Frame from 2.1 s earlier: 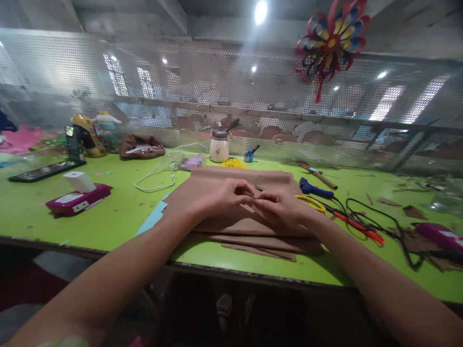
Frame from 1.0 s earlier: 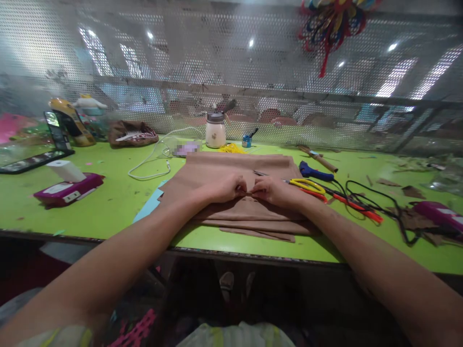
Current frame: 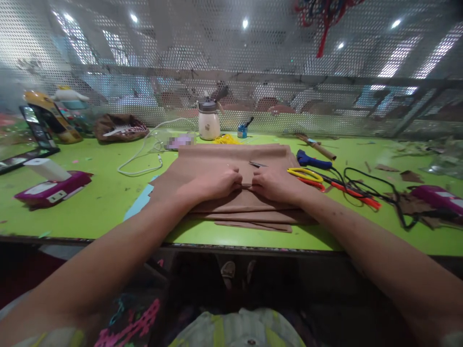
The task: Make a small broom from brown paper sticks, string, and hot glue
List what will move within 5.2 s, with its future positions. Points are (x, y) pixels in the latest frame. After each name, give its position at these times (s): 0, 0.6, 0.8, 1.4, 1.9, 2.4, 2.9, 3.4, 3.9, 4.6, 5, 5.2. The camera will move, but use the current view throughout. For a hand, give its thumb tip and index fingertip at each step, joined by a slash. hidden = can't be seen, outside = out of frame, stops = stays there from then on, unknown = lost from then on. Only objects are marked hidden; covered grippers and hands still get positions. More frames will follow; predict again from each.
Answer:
pleated brown paper bundle: (247, 186) (245, 187) (245, 187) (244, 183) (245, 186) (245, 181) (235, 181) (241, 176) (244, 174) (246, 170) (247, 165) (248, 160)
right hand: (252, 187)/(256, 190) (258, 190)/(249, 191) (259, 191)/(250, 192) (248, 185)/(251, 186) (260, 188)/(255, 190) (260, 184)/(249, 182) (257, 178)/(244, 175) (262, 175)/(249, 157) (252, 165)/(255, 174) (258, 164)/(261, 168) (264, 157)/(262, 161) (261, 168)/(255, 148)

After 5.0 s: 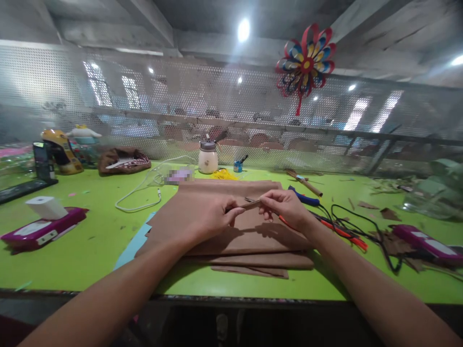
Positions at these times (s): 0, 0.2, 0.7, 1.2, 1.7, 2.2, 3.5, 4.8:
pleated brown paper bundle: (247, 206) (247, 202) (249, 201) (251, 206) (250, 211) (246, 213) (244, 204) (242, 197)
left hand: (244, 208)/(237, 220) (243, 208)/(239, 214) (242, 205)/(238, 217) (242, 211)/(246, 221) (245, 211)/(244, 224) (242, 204)/(252, 222) (232, 190)/(246, 192) (243, 205)/(251, 212)
right hand: (262, 200)/(260, 203) (260, 211)/(253, 190) (258, 202)/(256, 194) (258, 209)/(250, 187) (259, 209)/(256, 204) (260, 207)/(259, 204) (257, 210)/(257, 207) (250, 204)/(251, 204)

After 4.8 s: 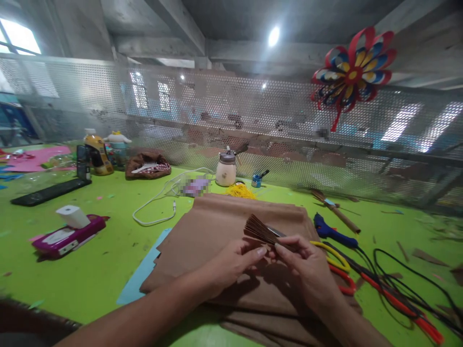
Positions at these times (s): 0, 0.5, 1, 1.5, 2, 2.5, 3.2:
pleated brown paper bundle: (266, 236) (261, 240) (255, 238) (256, 236) (261, 244) (262, 250) (251, 243)
left hand: (269, 251)/(276, 259) (267, 248)/(278, 247) (268, 250)/(277, 251) (260, 240)/(269, 251) (269, 251)/(267, 265) (276, 262)/(275, 272) (261, 230)/(264, 248)
right hand: (276, 248)/(276, 245) (270, 266)/(265, 262) (265, 270)/(261, 251) (281, 247)/(278, 254) (277, 240)/(273, 237) (271, 237)/(270, 234) (260, 223)/(256, 222)

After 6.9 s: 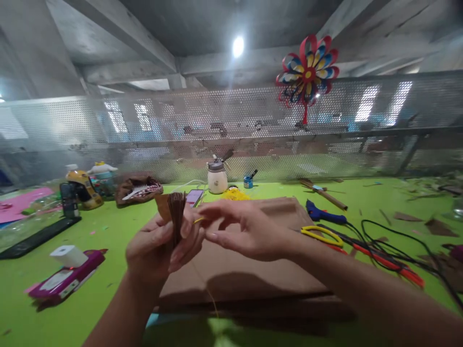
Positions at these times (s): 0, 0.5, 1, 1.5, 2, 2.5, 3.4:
pleated brown paper bundle: (172, 220) (164, 196) (225, 220) (233, 222) (241, 226) (248, 234) (236, 229)
yellow string: (197, 224) (190, 228) (216, 248) (225, 253) (234, 262) (234, 270) (233, 259)
left hand: (176, 228)/(180, 239) (176, 201)/(179, 198) (232, 215)/(235, 218) (239, 221)/(242, 222) (248, 225)/(251, 222) (249, 226)/(260, 231) (237, 224)/(244, 225)
right hand: (213, 238)/(200, 225) (300, 206)/(297, 211) (290, 210)/(285, 207) (251, 235)/(253, 242) (249, 236)/(251, 245) (258, 210)/(258, 216) (261, 211)/(259, 212)

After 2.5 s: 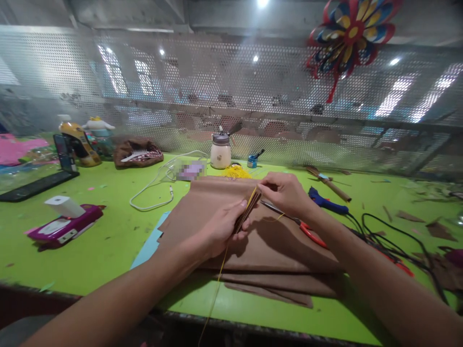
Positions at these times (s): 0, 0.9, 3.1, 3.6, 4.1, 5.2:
pleated brown paper bundle: (247, 209) (235, 203) (231, 204) (235, 210) (238, 214) (244, 213)
yellow string: (229, 241) (228, 231) (224, 236) (226, 248) (227, 249) (231, 247)
left hand: (251, 202)/(260, 208) (237, 199)/(244, 201) (235, 201)/(240, 201) (240, 207)/(245, 209) (243, 208)/(247, 213) (251, 215)/(253, 212)
right hand: (261, 187)/(260, 193) (263, 190)/(260, 190) (224, 329)/(221, 330) (263, 247)/(257, 251) (250, 233)/(259, 249) (302, 186)/(299, 195)

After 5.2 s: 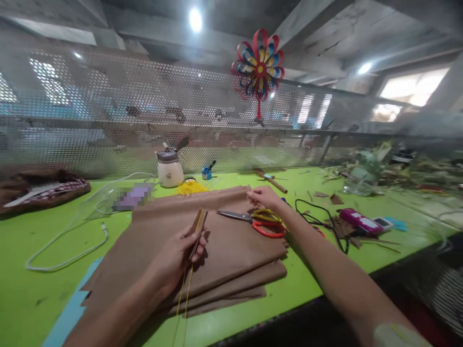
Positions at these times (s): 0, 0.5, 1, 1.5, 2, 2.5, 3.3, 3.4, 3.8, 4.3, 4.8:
pleated brown paper bundle: (197, 234) (193, 222) (190, 225) (196, 231) (202, 233) stops
yellow string: (186, 278) (184, 270) (187, 268) (188, 280) (193, 285) stops
blue hot glue gun: hidden (268, 198) (261, 179) (234, 220) (235, 220) (234, 219) (236, 216) (236, 217) (236, 217) (234, 222) (238, 213)
left hand: (204, 234)/(207, 231) (198, 225)/(203, 218) (195, 226)/(198, 222) (201, 231)/(205, 228) (204, 232)/(208, 230) stops
right hand: (250, 193)/(250, 201) (266, 195)/(268, 191) (258, 178)/(250, 183) (239, 220)/(233, 232) (238, 218)/(237, 231) (236, 218)/(237, 232) (239, 216)/(239, 228) (239, 215)/(239, 228) (238, 216)/(241, 229) (237, 222)/(243, 238) (242, 211)/(242, 221)

